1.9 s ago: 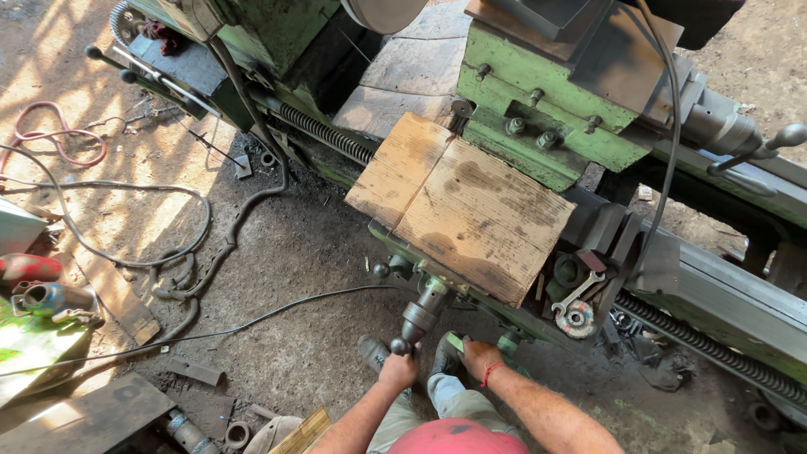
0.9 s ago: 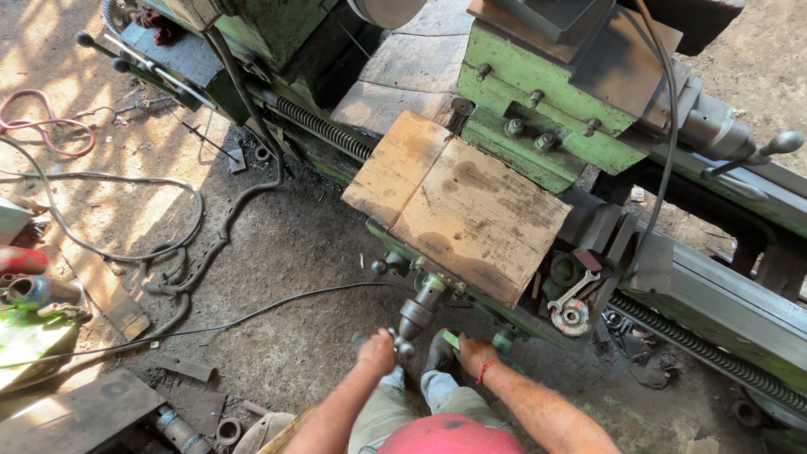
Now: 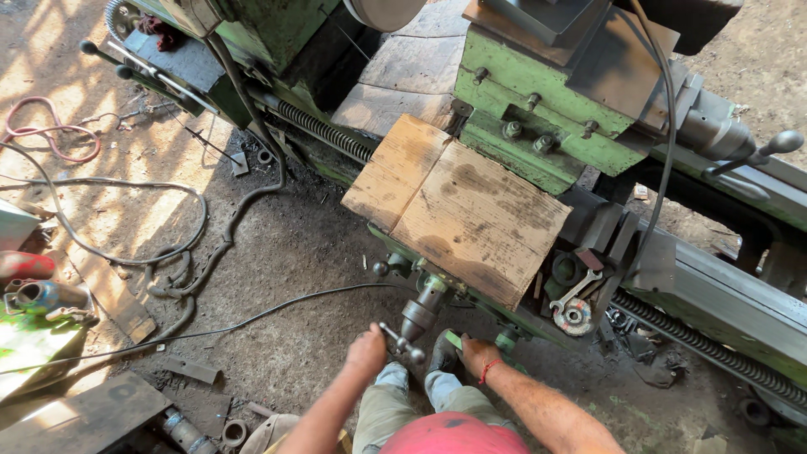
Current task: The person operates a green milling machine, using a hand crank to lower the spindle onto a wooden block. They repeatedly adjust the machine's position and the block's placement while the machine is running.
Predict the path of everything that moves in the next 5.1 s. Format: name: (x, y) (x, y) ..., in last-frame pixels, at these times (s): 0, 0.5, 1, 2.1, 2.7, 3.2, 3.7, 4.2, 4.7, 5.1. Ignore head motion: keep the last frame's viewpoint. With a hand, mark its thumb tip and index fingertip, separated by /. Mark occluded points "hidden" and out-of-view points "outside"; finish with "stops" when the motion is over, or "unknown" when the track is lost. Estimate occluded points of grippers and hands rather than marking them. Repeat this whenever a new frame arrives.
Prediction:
left hand: (381, 339)/(373, 331) (379, 350)/(367, 352) (440, 371)/(426, 372) (435, 382)/(436, 389) (373, 333)/(383, 360) (402, 342)/(410, 358) (424, 352)/(430, 364) (444, 356)/(428, 355) (429, 353)/(421, 348) (415, 350)/(409, 328)
right hand: (454, 348)/(463, 343) (453, 348)/(462, 343) (454, 347)/(463, 341) (453, 347)/(461, 342) (467, 359)/(472, 342) (468, 357)/(476, 342) (469, 357)/(478, 344) (467, 355)/(477, 343) (419, 342)/(416, 344) (388, 333)/(400, 342)

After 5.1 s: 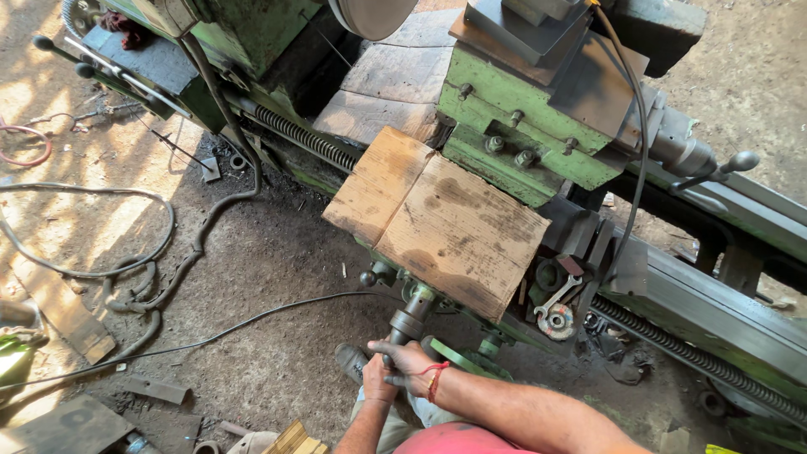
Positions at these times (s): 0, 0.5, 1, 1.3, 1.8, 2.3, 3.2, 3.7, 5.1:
left hand: (398, 360)/(392, 338) (371, 350)/(372, 350) (380, 354)/(362, 360) (382, 355)/(358, 361) (376, 336)/(390, 367) (385, 355)/(381, 365) (405, 364)/(407, 380) (423, 369)/(405, 374) (400, 348)/(389, 361)
right hand: (372, 344)/(384, 353) (389, 368)/(391, 369) (395, 375)/(387, 363) (377, 343)/(377, 354) (415, 375)/(415, 362) (450, 370)/(456, 357) (444, 368)/(452, 356) (443, 368)/(450, 355) (437, 370)/(444, 364)

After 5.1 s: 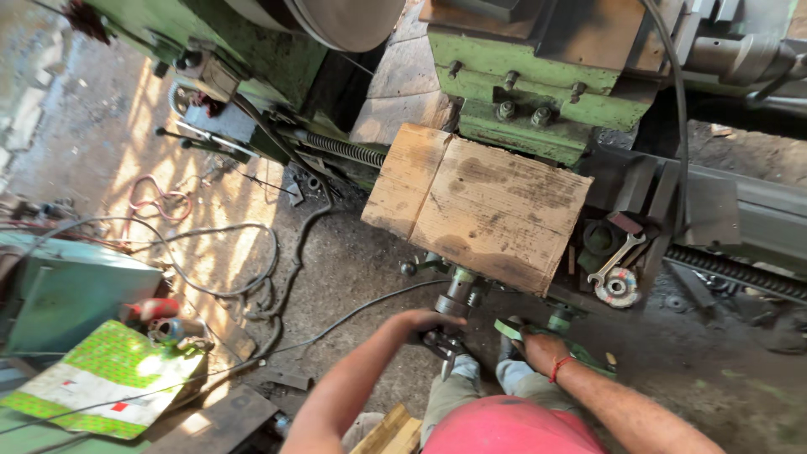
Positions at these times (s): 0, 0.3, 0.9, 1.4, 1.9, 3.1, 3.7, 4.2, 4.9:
left hand: (463, 322)/(456, 335) (463, 331)/(451, 327) (459, 322)/(441, 314) (458, 331)/(433, 310) (444, 331)/(428, 335) (445, 337)/(454, 347) (464, 337)/(467, 345) (482, 335)/(474, 346) (487, 338)/(478, 341)
right hand: (510, 341)/(519, 334) (513, 340)/(522, 333) (513, 339)/(522, 330) (514, 338)/(522, 327) (519, 339)/(529, 329) (527, 343)/(538, 335) (519, 340)/(533, 333) (518, 338)/(530, 325) (524, 345)/(535, 333)

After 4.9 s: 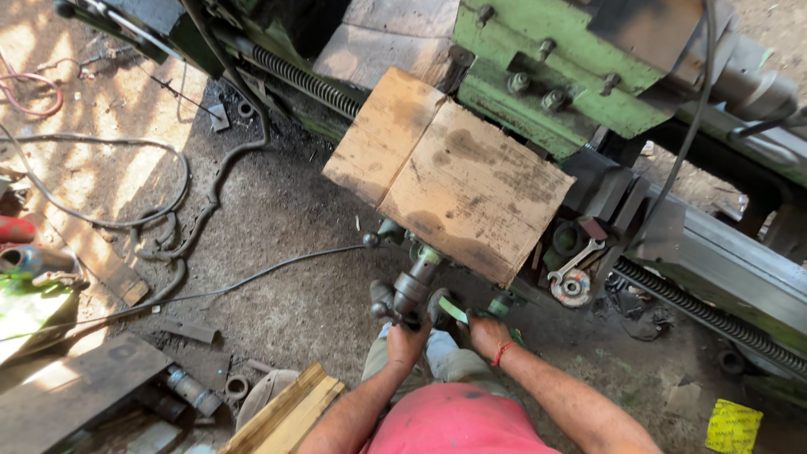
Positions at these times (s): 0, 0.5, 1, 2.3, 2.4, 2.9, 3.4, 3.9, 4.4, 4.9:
left hand: (430, 318)/(418, 319) (418, 317)/(407, 306) (411, 307)/(406, 316) (408, 318)/(373, 285) (393, 323)/(368, 279) (397, 318)/(365, 312) (392, 313)/(373, 316) (402, 316)/(406, 326) (409, 321)/(411, 332) (434, 315)/(427, 327)

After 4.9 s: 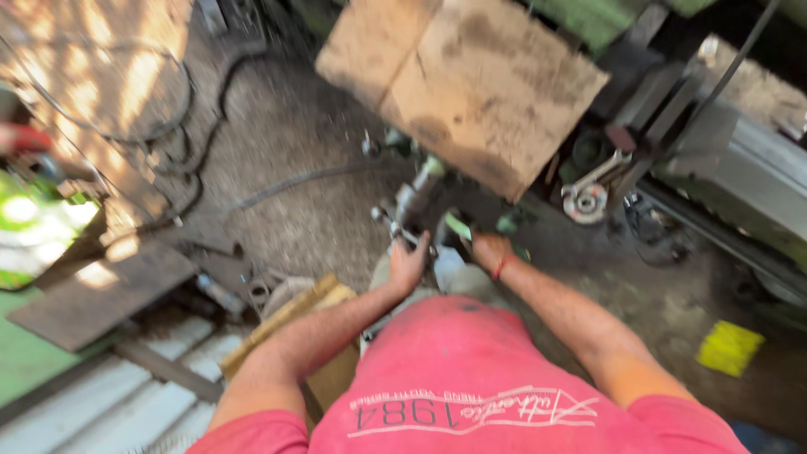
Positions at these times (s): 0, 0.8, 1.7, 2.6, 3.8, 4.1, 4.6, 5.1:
left hand: (427, 234)/(421, 245) (437, 235)/(427, 242) (424, 232)/(410, 219) (412, 232)/(412, 228) (403, 233)/(377, 228) (397, 228)/(380, 237) (406, 232)/(405, 244) (417, 232)/(411, 238)
right hand: (462, 240)/(473, 230) (465, 237)/(481, 226) (468, 243)/(481, 235) (471, 241)/(483, 226) (471, 242)/(484, 233) (473, 240)/(486, 232) (475, 249)/(487, 239) (476, 245)/(487, 228)

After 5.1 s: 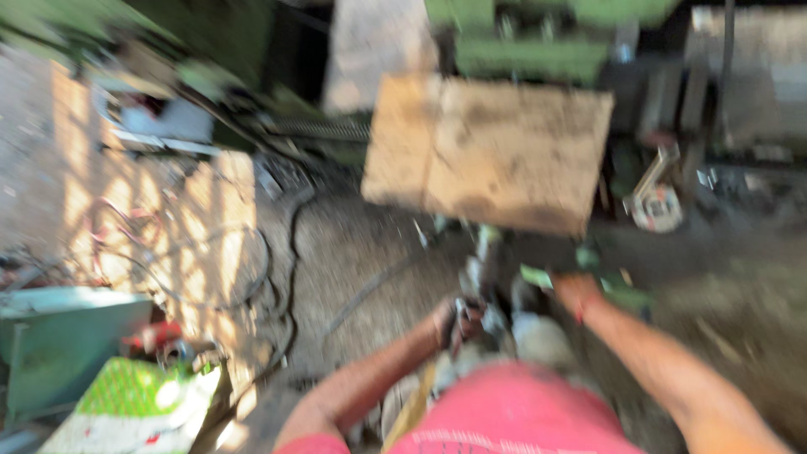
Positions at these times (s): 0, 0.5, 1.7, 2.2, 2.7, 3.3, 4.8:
metal ball-ended crank handle: (467, 310) (457, 300) (462, 242) (475, 206) (464, 236) (444, 251) (452, 257)
left hand: (477, 297)/(473, 305) (458, 288)/(463, 296) (465, 231)/(474, 234) (487, 197)/(491, 201) (482, 229)/(480, 239) (466, 244)/(473, 261) (475, 249)/(465, 257)
right hand: (542, 288)/(546, 267) (519, 269)/(526, 254) (492, 240)/(509, 224) (485, 255)/(495, 237) (507, 244)/(508, 233) (501, 237)/(513, 224) (510, 244)/(523, 233)

